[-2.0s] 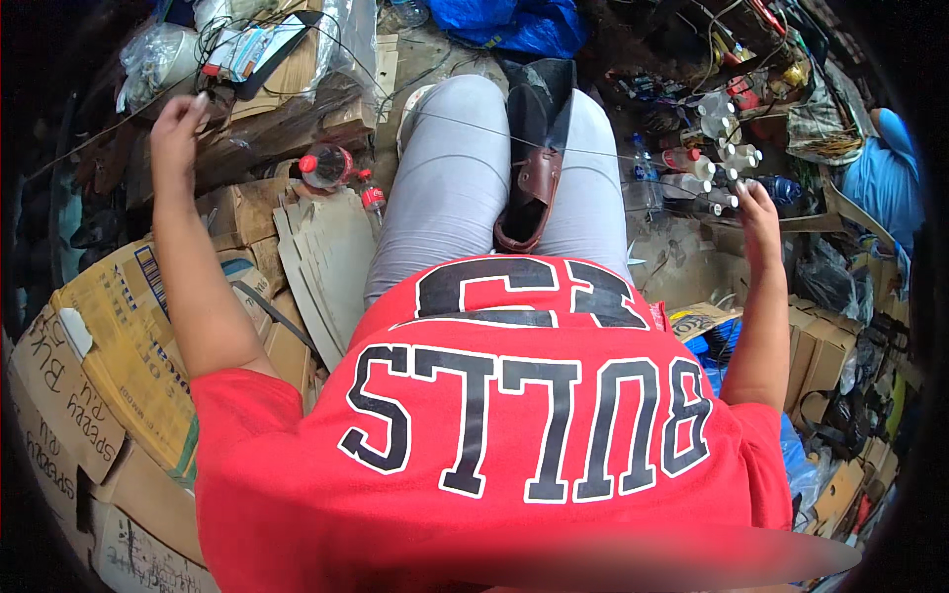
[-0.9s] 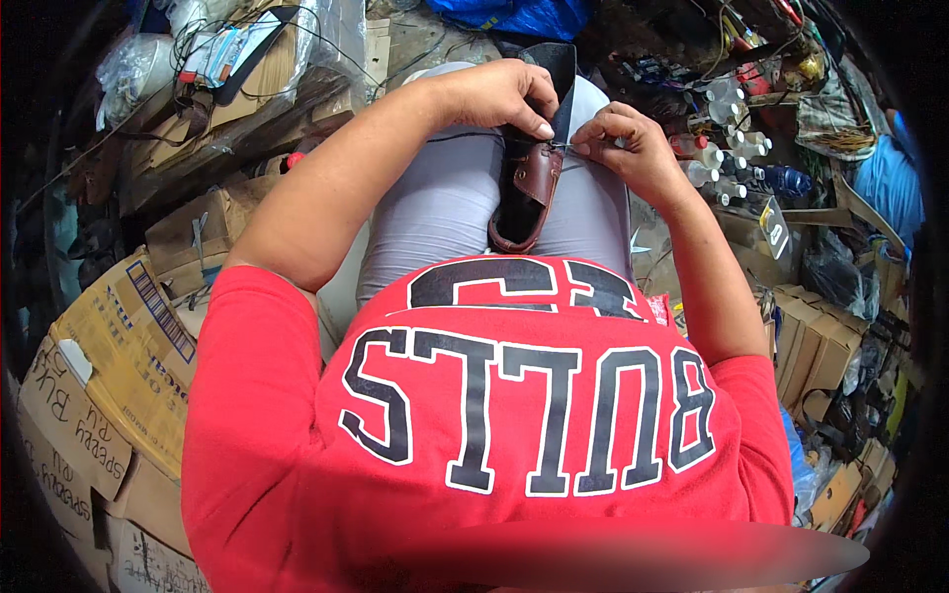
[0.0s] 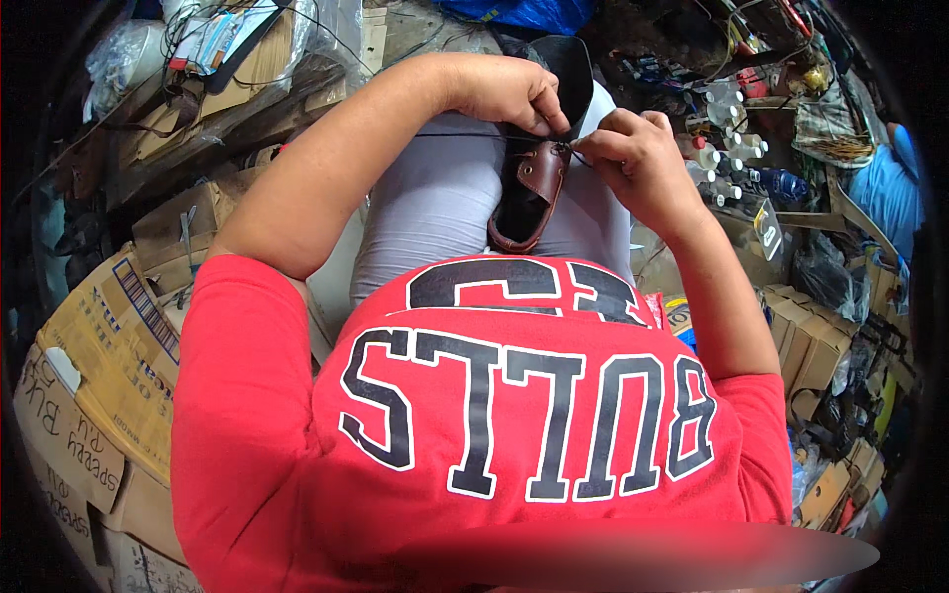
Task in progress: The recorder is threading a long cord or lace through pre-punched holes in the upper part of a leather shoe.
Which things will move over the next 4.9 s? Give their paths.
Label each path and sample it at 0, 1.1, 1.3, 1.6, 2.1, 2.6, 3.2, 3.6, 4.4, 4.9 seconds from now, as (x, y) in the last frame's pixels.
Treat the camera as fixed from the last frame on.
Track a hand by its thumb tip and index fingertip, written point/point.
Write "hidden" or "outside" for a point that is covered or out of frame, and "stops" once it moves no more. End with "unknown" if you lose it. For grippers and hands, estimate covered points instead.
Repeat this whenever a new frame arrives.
long black stitching cord: (477, 135) (491, 142) (513, 108) (520, 117) (524, 113) (578, 145) (587, 154) stops
left hand: (536, 140)/(557, 134) (443, 158)/(446, 140) (430, 71)/(402, 104) (406, 6)/(403, 49) (351, 20)/(361, 49) (578, 122)/(581, 74) (580, 127)/(583, 93) (582, 128)/(582, 94) (555, 117)/(575, 109) (560, 120)/(579, 109)
right hand: (602, 157)/(586, 152) (587, 164)/(589, 149) (687, 104)/(662, 103) (670, 126)/(659, 167) (674, 168)/(655, 179) (594, 152)/(610, 151) (618, 156)/(625, 144) (613, 170)/(620, 165) (607, 149)/(595, 136) (595, 146)/(586, 131)

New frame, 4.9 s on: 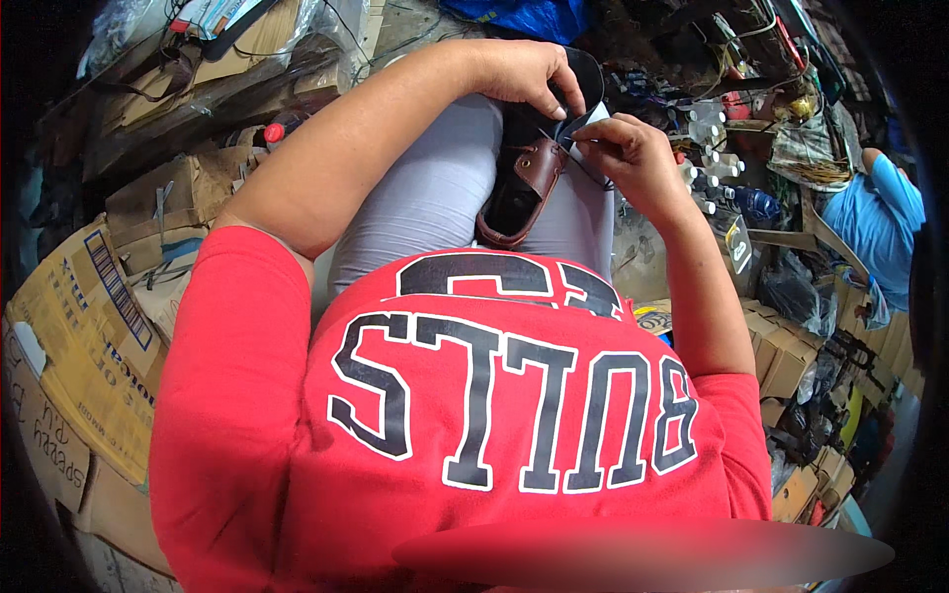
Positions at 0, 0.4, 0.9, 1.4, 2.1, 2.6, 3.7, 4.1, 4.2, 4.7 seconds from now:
long black stitching cord: (578, 160) (571, 149) (542, 124) (538, 132) (552, 138) (551, 139) (553, 139) (551, 133) (556, 134) (587, 148)
left hand: (556, 123)/(575, 115) (548, 129)/(580, 115) (478, 111)/(513, 104) (496, 127)/(511, 121) (514, 124)/(533, 123) (518, 128)/(534, 128) (538, 139)/(535, 130) (520, 128)/(514, 117) (522, 126)/(519, 117) (529, 122)/(530, 120)
right hand: (588, 152)/(580, 136) (578, 150)/(575, 136) (584, 169)/(574, 147) (590, 172)/(571, 144) (594, 151)/(572, 136) (595, 159)/(569, 138) (564, 140)/(565, 136) (580, 151)/(586, 142) (580, 156)/(585, 147) (643, 112)/(650, 106)

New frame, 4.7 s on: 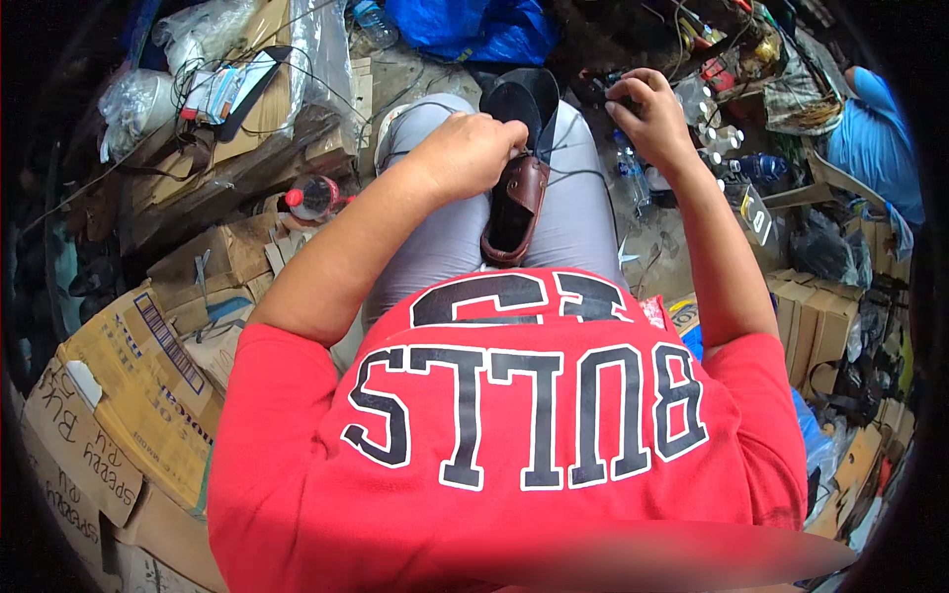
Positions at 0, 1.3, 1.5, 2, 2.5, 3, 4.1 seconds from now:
brown and navy leather shoe: (522, 166) (528, 190) (528, 190) (528, 190) (528, 190) (528, 190) (580, 202)
long black stitching cord: (564, 156) (563, 190) (542, 152) (565, 171) (549, 173) (567, 176) (546, 175)
left hand: (504, 147)/(505, 145) (517, 151)/(514, 163) (362, 137)/(362, 127) (217, 113)/(212, 89) (464, 146)/(439, 153) (464, 113)/(437, 121) (586, 185)/(593, 164)
right hand: (607, 107)/(612, 99) (741, 79)/(721, 99) (679, 177)/(677, 170) (757, 226)/(757, 208) (597, 180)/(599, 175) (654, 210)/(662, 222) (628, 196)/(626, 187)

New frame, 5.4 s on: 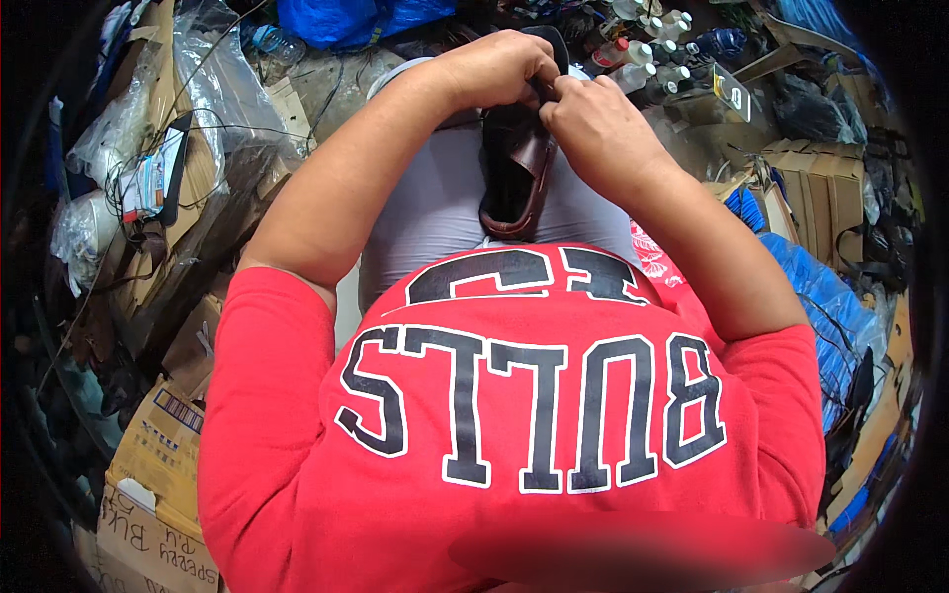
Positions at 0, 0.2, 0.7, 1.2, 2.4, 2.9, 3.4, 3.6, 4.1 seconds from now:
brown and navy leather shoe: (519, 141) (522, 137) (532, 135) (532, 135) (540, 149) (527, 149) (531, 144) stops
long black stitching cord: (472, 122) (540, 122) (490, 130) (518, 114) (407, 162) (534, 119) (566, 148) (563, 141) (575, 148)
left hand: (530, 102)/(550, 88) (527, 101)/(548, 72) (392, 121)/(387, 115) (385, 59)/(380, 104) (537, 209)/(521, 150) (509, 96)/(501, 82) (538, 84)/(533, 48) (555, 109)/(551, 79) (549, 107)/(554, 90)
right hand: (566, 126)/(562, 122) (560, 125)/(553, 116) (648, 77)/(627, 83) (645, 71)/(645, 101) (557, 118)/(577, 100) (553, 113)/(573, 112) (557, 120)/(575, 85) (569, 144)/(595, 142) (604, 145)/(593, 133)

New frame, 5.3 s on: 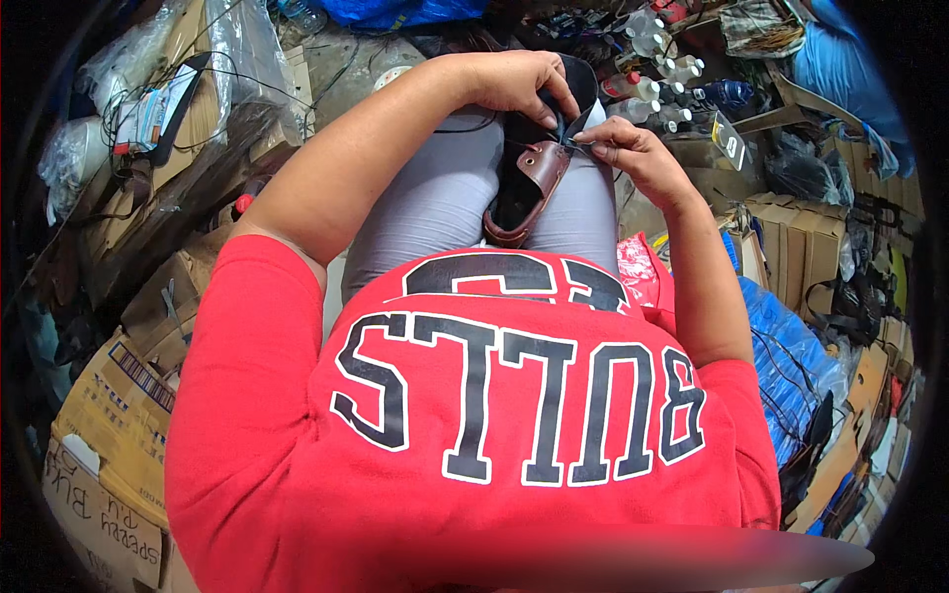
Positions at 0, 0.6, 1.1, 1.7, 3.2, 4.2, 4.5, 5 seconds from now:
long black stitching cord: (568, 144) (530, 124) (546, 133) (551, 139) (553, 137) (548, 135) (516, 129) (617, 180)
left hand: (545, 127)/(573, 118) (491, 83)/(530, 65) (502, 127)/(519, 123) (508, 126)/(528, 127) (514, 128)/(508, 123) (516, 130)/(518, 127) (411, 125)/(422, 122) (515, 91)/(529, 130)
right hand: (593, 154)/(577, 141) (579, 156)/(572, 140) (588, 161)/(568, 139) (586, 146)/(566, 136) (583, 144)/(586, 143) (581, 143)/(571, 136) (623, 148)/(611, 144) (674, 53)/(640, 69)

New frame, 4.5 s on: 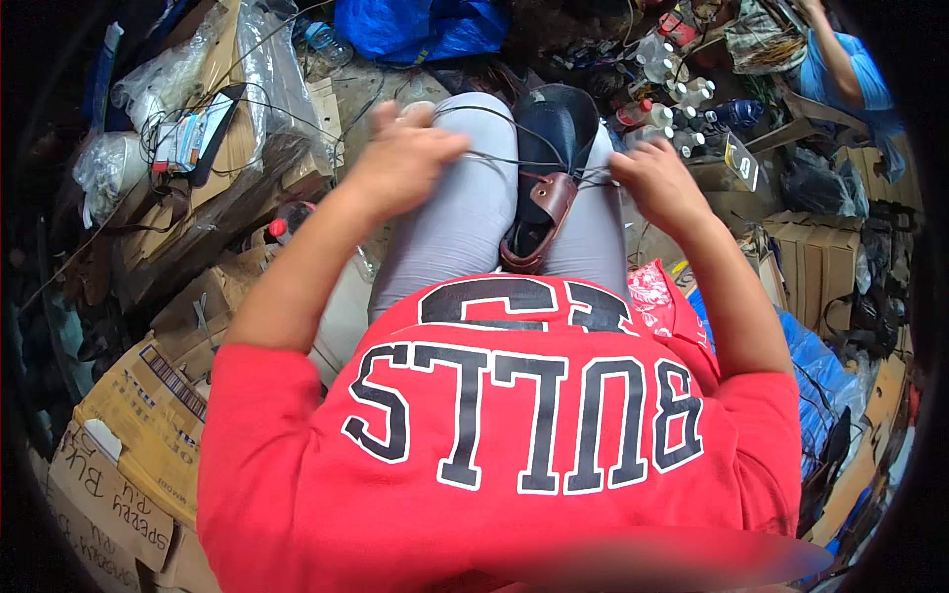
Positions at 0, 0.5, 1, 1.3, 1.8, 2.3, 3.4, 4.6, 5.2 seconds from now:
long black stitching cord: (531, 163) (601, 210) (515, 156) (529, 158) (525, 151) (540, 154) (570, 171) (545, 156) (535, 154)
left hand: (435, 159)/(445, 157) (508, 137)/(527, 168) (75, 134)/(65, 133) (451, 145)/(466, 112) (458, 122)/(430, 135) (285, 73)/(268, 44) (556, 164)/(562, 153) (483, 143)/(486, 133) (429, 54)/(436, 95)
right hand: (635, 177)/(623, 174) (663, 83)/(634, 102) (807, 287)/(812, 283) (666, 208)/(666, 175) (661, 190)/(665, 198) (720, 204)/(713, 193) (590, 183)/(582, 170) (625, 150)/(623, 148) (678, 131)/(656, 129)

